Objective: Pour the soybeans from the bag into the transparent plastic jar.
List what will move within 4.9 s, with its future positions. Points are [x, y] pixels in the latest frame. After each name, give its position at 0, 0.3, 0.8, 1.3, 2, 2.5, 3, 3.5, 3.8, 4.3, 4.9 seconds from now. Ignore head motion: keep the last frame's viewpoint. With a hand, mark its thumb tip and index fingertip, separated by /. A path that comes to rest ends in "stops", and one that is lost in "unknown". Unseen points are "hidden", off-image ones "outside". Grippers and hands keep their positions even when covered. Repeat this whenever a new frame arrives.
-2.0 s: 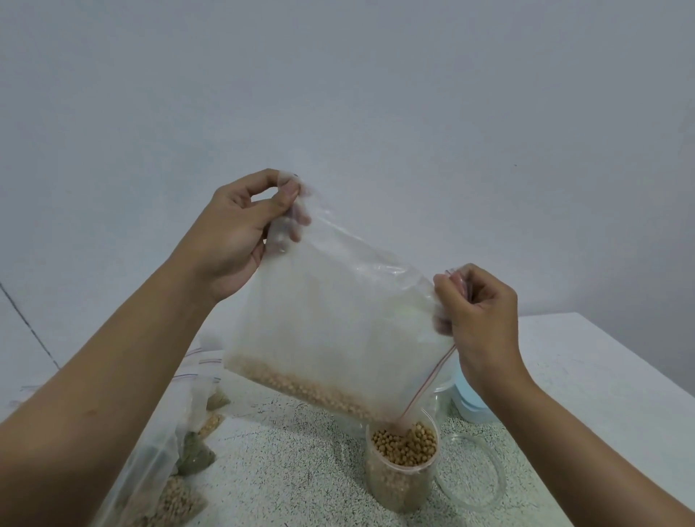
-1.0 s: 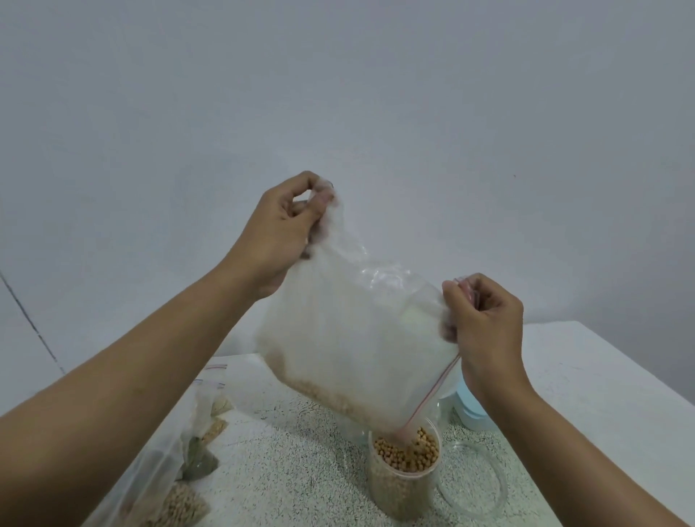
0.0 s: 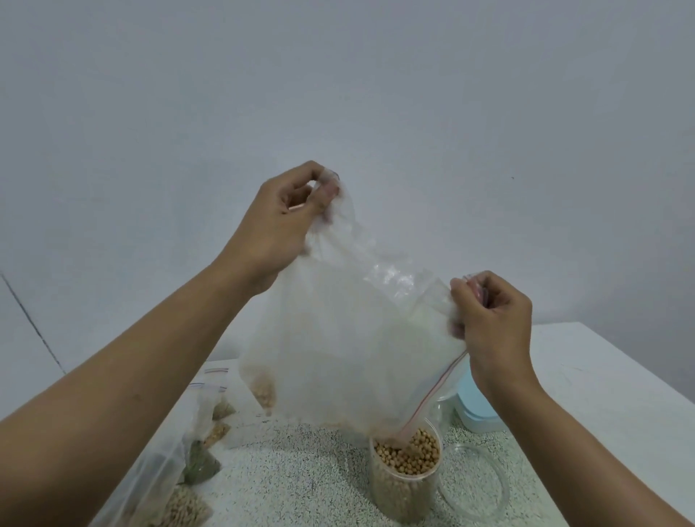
clear zip bag with red seal (soybean bag): [353, 331] [343, 330] [348, 339] [355, 330] [362, 325] [367, 325] [363, 336] [373, 327] [383, 315] [382, 313] [341, 333]
left hand: [338, 179]/[340, 199] [335, 181]/[331, 203] [335, 199]/[330, 210] [363, 181]/[359, 194] [383, 168]/[378, 184] [387, 177]/[380, 185] [287, 316]/[296, 335] [285, 322]/[280, 344] [301, 284]/[302, 304] [319, 259]/[317, 287] [260, 328]/[244, 354]
right hand: [455, 281]/[483, 309] [461, 286]/[486, 315] [465, 289]/[492, 319] [470, 286]/[491, 314] [479, 287]/[498, 316] [484, 280]/[491, 316] [481, 274]/[478, 302] [485, 273]/[487, 300] [486, 280]/[479, 305] [488, 279]/[476, 296] [440, 256]/[449, 278]

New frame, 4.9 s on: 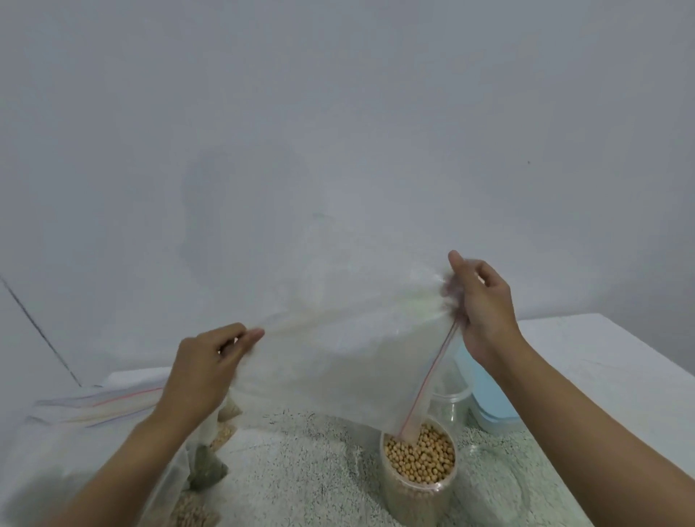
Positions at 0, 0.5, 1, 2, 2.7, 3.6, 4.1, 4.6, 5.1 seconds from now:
clear zip bag with red seal (soybean bag): [347, 335] [369, 346] [451, 405] [534, 366] [639, 433] [645, 456] [646, 463] [642, 448] [595, 436]
rectangular container with blue lid: [495, 396] [495, 396] [495, 396] [495, 396] [495, 396] [495, 396] [484, 386] [500, 378] [529, 287]
left hand: [261, 331]/[245, 358] [281, 368]/[270, 379] [356, 318]/[351, 327] [445, 253]/[448, 273] [491, 347]/[501, 355] [497, 345]/[490, 338] [487, 341]/[475, 332] [496, 319]/[492, 327] [497, 261]/[486, 267]
right hand: [453, 249]/[462, 273] [420, 259]/[421, 247] [418, 282]/[413, 276] [542, 328]/[556, 340] [612, 344]/[594, 332] [583, 360]/[592, 356] [573, 374]/[576, 366] [576, 370]/[574, 366] [570, 356]/[577, 355]

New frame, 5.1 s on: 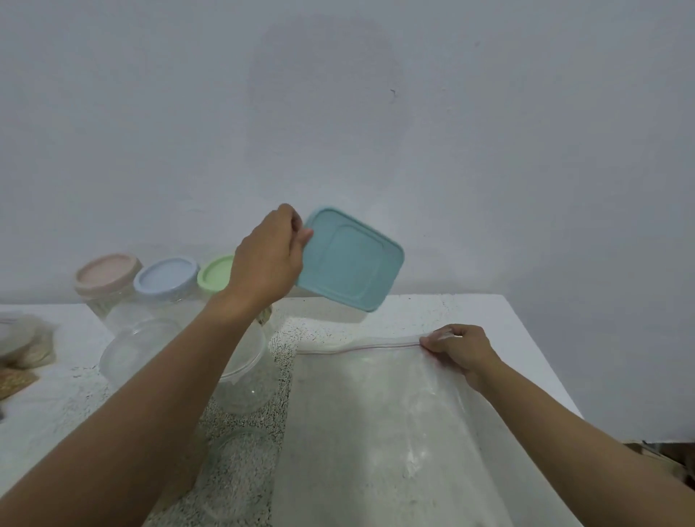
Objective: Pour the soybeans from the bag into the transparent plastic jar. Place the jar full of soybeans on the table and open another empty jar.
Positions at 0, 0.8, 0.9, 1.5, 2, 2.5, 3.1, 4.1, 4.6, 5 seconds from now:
transparent plastic jar with soybeans: [182, 467] [182, 467] [182, 467] [182, 467] outside outside outside outside outside outside
clear round jar lid: [237, 476] [237, 476] [237, 476] [237, 476] [237, 476] [238, 488] [113, 450] [26, 458] [21, 456] [27, 457]
rectangular container with blue lid: [345, 261] [365, 362] [366, 363] [378, 362] stops
left hand: [307, 225]/[297, 230] [307, 345]/[305, 357] [306, 346]/[307, 358] [183, 377]/[192, 381] [106, 416]/[142, 390] [102, 510]/[136, 386] [37, 523]/[75, 406] [75, 495]/[89, 426] [73, 501]/[89, 418] [62, 505]/[82, 424]
right hand: [420, 343]/[429, 344] [421, 346]/[420, 332] [424, 339]/[417, 328] [281, 390]/[285, 396] [227, 475]/[237, 430] [230, 473]/[231, 431] [121, 405]/[110, 412] outside outside/[47, 418] outside/[17, 423]

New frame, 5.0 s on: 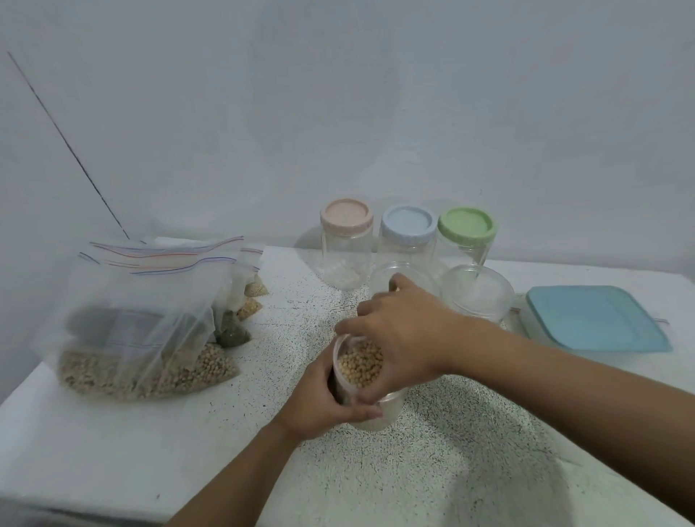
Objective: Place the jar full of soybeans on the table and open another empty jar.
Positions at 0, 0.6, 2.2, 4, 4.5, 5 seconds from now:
transparent plastic jar with soybeans: [369, 386] [364, 389] [336, 304] [340, 296] stops
clear round jar lid: [369, 362] [364, 364] [336, 281] stops
empty transparent plastic jar: [402, 287] [402, 287] [402, 287] [339, 380] stops
clear round jar lid: [403, 279] [403, 279] [403, 279] [337, 354] [338, 348] [338, 348]
left hand: [380, 407]/[365, 344] [373, 408]/[356, 338] [337, 329]/[328, 278] [341, 402]/[353, 359] [359, 408]/[348, 355] [348, 403]/[345, 344]
right hand: [351, 398]/[339, 334] [338, 388]/[328, 347] [323, 302]/[335, 275] [312, 390]/[307, 357] [319, 382]/[304, 346] [313, 372]/[309, 319]

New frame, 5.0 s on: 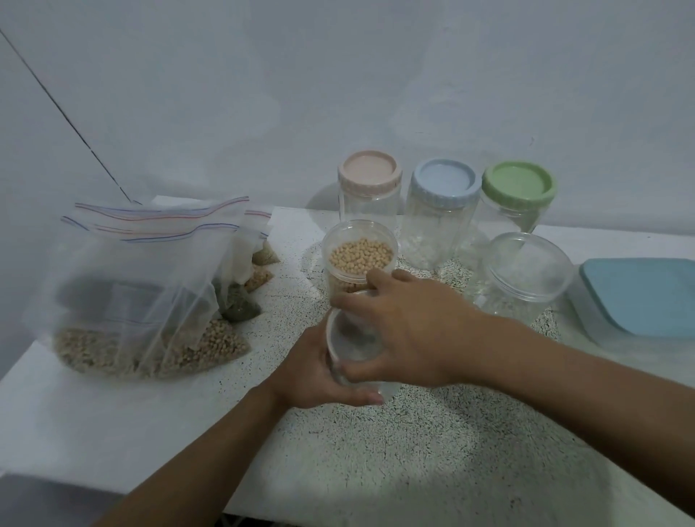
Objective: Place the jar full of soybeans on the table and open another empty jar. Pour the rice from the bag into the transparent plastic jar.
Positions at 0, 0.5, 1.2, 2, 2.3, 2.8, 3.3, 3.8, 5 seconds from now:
empty transparent plastic jar: [363, 361] [357, 364] [373, 363] [416, 355] [429, 356] [424, 351] stops
clear round jar lid: [364, 339] [362, 340] [381, 338] [491, 382] [500, 384] stops
zip bag of speckled grains with red and blue seal: [141, 304] [141, 304] [141, 304] [141, 304] [141, 304] [141, 304] [141, 304] [158, 309] [77, 306]
left hand: [370, 388]/[366, 322] [372, 391]/[368, 336] [381, 399]/[380, 321] [422, 406]/[405, 315] [430, 414]/[421, 317] [349, 313]/[358, 308] [124, 254]/[133, 252] [113, 247]/[134, 237] [78, 241]/[66, 251]
right hand: [332, 365]/[327, 298] [335, 384]/[314, 322] [358, 381]/[330, 311] [493, 434]/[508, 393] [487, 419]/[483, 380] [425, 271]/[424, 276] [189, 251]/[198, 239] [186, 235]/[201, 221] [139, 231]/[137, 233]

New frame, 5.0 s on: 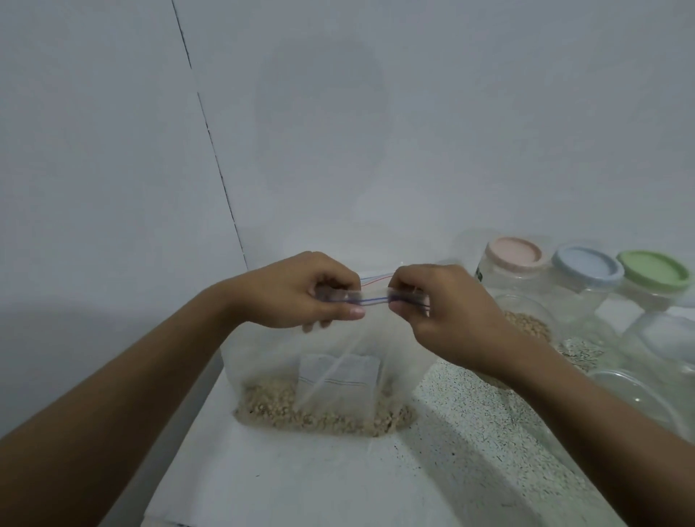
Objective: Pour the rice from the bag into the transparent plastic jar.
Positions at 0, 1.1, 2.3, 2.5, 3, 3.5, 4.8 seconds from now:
zip bag of speckled grains with red and blue seal: [326, 364] [498, 412] [470, 389] [476, 394] [490, 395] [484, 404] [532, 348]
left hand: [361, 309]/[345, 316] [493, 315]/[512, 338] [423, 308]/[422, 333] [416, 319]/[412, 344] [471, 348]/[470, 368] [448, 316]/[463, 305] [453, 275]/[441, 277]
right hand: [391, 301]/[396, 303] [503, 321]/[498, 310] [518, 319]/[526, 327] [534, 326]/[533, 308] [456, 271]/[496, 304] [483, 290]/[507, 313] [579, 221]/[588, 253]

